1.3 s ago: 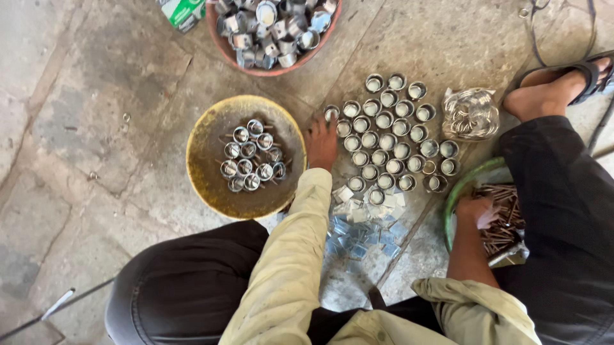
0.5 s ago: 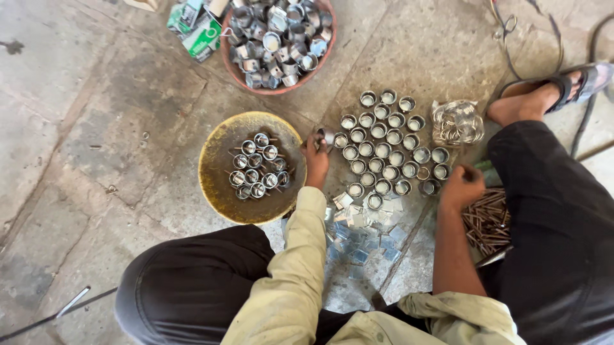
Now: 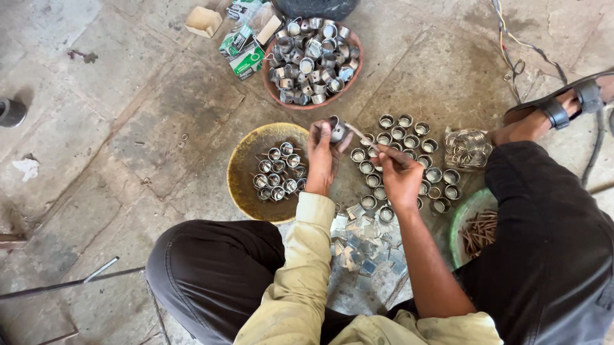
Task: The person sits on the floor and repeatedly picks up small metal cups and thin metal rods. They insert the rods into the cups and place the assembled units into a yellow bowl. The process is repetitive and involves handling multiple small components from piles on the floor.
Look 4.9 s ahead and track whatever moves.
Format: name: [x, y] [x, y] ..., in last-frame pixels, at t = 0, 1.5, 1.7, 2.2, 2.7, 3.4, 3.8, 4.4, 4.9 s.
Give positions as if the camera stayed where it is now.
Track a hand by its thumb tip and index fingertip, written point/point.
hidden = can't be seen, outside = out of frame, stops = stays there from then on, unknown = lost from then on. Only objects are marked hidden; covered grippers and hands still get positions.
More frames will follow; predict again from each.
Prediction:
small metal cup: [335, 129] [338, 128] [341, 130] [340, 130] [333, 167] [277, 198] stops
small metal cup: [368, 202] [368, 202] [368, 202] [368, 202] [368, 202] [368, 202] [368, 202] [349, 198] [355, 151]
thin copper-colored rod: [361, 135] [350, 142] [348, 139] [344, 138] [335, 167] [277, 198] stops
left hand: [324, 122]/[329, 123] [350, 143]/[338, 112] [351, 146]/[341, 115] [354, 149]/[345, 116] [345, 174]/[339, 164] [284, 208]/[268, 200] [329, 184]/[328, 172] [352, 204]/[351, 202] [352, 160]/[347, 148]
right hand: [383, 154]/[379, 146] [364, 156]/[361, 146] [366, 155]/[363, 145] [362, 153]/[358, 145] [352, 179]/[354, 177] [452, 172]/[463, 171] [466, 206]/[484, 208] [473, 210]/[478, 215] [412, 155]/[411, 155]

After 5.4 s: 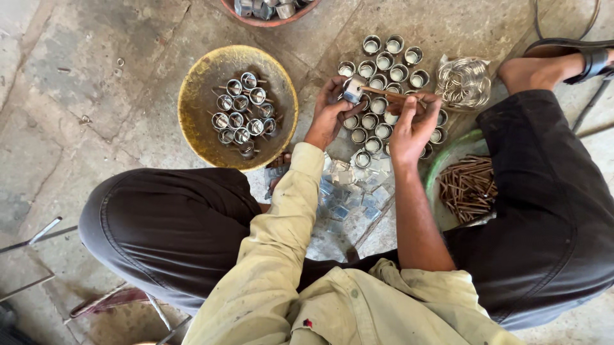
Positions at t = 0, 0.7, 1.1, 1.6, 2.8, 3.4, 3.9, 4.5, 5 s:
small metal cup: [352, 91] [358, 85] [358, 82] [366, 91] hidden hidden [274, 139] stops
small metal cup: [360, 136] [360, 136] [360, 136] [360, 136] [360, 136] [360, 136] [360, 136] [358, 126] [372, 94]
thin copper-colored rod: [380, 92] [378, 95] [376, 94] [369, 101] hidden hidden [274, 140] stops
left hand: [348, 105]/[347, 80] [363, 101]/[350, 73] [365, 100]/[355, 67] [364, 106]/[371, 78] [280, 141]/[267, 140] [293, 138]/[279, 135] [336, 128]/[336, 111] [357, 141]/[359, 132] [375, 103]/[365, 85]
right hand: [412, 96]/[415, 97] [394, 106]/[395, 97] [390, 104]/[388, 100] [372, 111]/[372, 107] [358, 120]/[358, 115] [416, 118]/[417, 114] [463, 138]/[481, 150] [460, 154]/[472, 161] [469, 142]/[469, 142]

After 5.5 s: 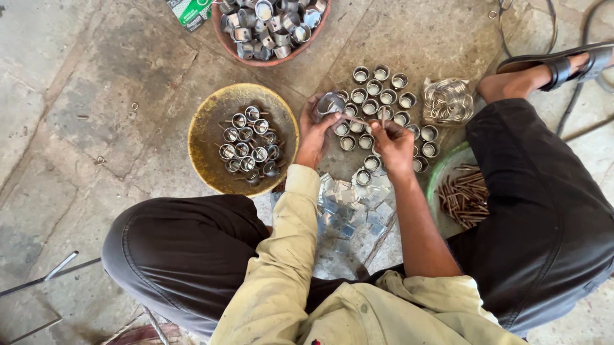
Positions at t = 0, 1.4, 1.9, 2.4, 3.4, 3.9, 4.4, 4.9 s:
small metal cup: [329, 105] [336, 88] [330, 93] [333, 99] [278, 115] [273, 111] stops
small metal cup: [363, 177] [363, 177] [363, 177] [363, 177] [363, 177] [363, 177] [360, 155] [338, 108]
thin copper-colored rod: [383, 119] [354, 108] [349, 106] [350, 103] [300, 104] [276, 104] stops
left hand: [338, 116]/[324, 94] [347, 104]/[332, 75] [345, 108]/[332, 79] [355, 115]/[347, 83] [280, 136]/[274, 109] [349, 175]/[359, 159] [364, 165]/[365, 158] [341, 116]/[331, 101]
right hand: [375, 124]/[371, 128] [360, 121]/[358, 118] [362, 121]/[360, 118] [359, 116]/[362, 115] [372, 126]/[371, 123] [391, 125]/[390, 122] [391, 126]/[390, 116] [368, 123]/[367, 117]

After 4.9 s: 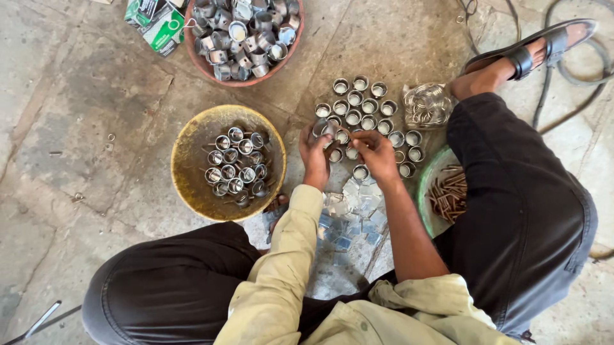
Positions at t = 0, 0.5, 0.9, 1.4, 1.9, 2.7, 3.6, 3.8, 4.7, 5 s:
small metal cup: [323, 129] [315, 117] [316, 109] [316, 113] [327, 107] [322, 103] [282, 154] [276, 163] [270, 158] [270, 158]
thin copper-colored rod: [349, 141] [340, 129] [340, 125] [340, 126] [343, 125] [339, 117] [282, 155] [276, 164] [272, 158] [272, 158]
left hand: [327, 138]/[315, 123] [330, 125]/[313, 106] [330, 119]/[315, 96] [333, 124]/[322, 99] [324, 122]/[327, 88] [330, 118]/[318, 86] [287, 162]/[282, 146] [278, 171]/[274, 152] [330, 170]/[335, 153] [332, 173]/[335, 167]
right hand: [355, 143]/[353, 137] [354, 135]/[348, 138] [358, 130]/[354, 133] [354, 134]/[355, 131] [353, 132]/[354, 129] [356, 128]/[352, 121] [335, 165]/[335, 162] [338, 166]/[338, 163] [441, 169]/[464, 174] [439, 167]/[448, 167]

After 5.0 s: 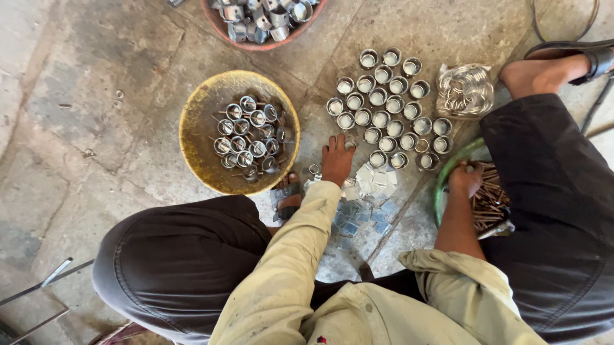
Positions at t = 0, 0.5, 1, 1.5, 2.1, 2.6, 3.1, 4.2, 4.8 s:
small metal cup: [348, 146] [341, 154] [337, 142] [333, 101] [338, 91] [353, 97] [359, 100] [311, 128] [231, 181]
thin copper-colored rod: hidden hidden hidden [364, 121] [373, 111] [378, 114] [370, 112] [311, 129] hidden
left hand: [348, 156]/[351, 149] [336, 171]/[346, 147] [345, 146]/[334, 130] [346, 107]/[332, 82] [360, 102]/[341, 67] [360, 108]/[354, 72] [366, 114]/[360, 76] [322, 132]/[312, 113] [233, 181]/[222, 175]
right hand: [464, 159]/[473, 160] [458, 167]/[480, 171] [471, 163]/[481, 166] [390, 125]/[386, 120] [403, 127]/[403, 121] [397, 125]/[398, 131] [382, 130]/[379, 120] [346, 145]/[346, 141] [428, 138]/[436, 133]

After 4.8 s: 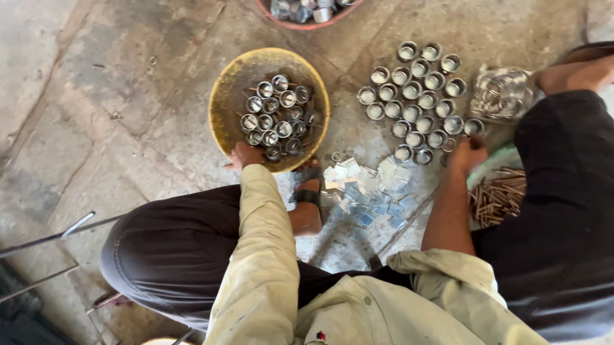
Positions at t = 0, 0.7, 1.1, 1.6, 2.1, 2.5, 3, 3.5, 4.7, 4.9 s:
small metal cup: [375, 111] [375, 111] [375, 111] [375, 111] [381, 111] [368, 121] [379, 98] [388, 84] [404, 95] [395, 92]
thin copper-colored rod: hidden hidden hidden hidden [471, 139] [394, 136] [399, 117] [418, 109] [413, 107] [405, 105]
left hand: [255, 154]/[244, 146] [291, 127]/[294, 109] [505, 328]/[534, 304] outside/[604, 340] [377, 129]/[387, 108] [366, 131]/[370, 124] [382, 91]/[379, 83] [401, 100]/[383, 63] [387, 110]/[405, 81] [388, 110]/[398, 75]
right hand: [464, 135]/[473, 131] [488, 161]/[507, 172] [491, 173]/[514, 183] [491, 182]/[504, 188] [468, 141]/[472, 136] [398, 141]/[398, 138] [408, 128]/[405, 121] [439, 135]/[433, 123] [419, 121]/[413, 109] [414, 122]/[408, 110]

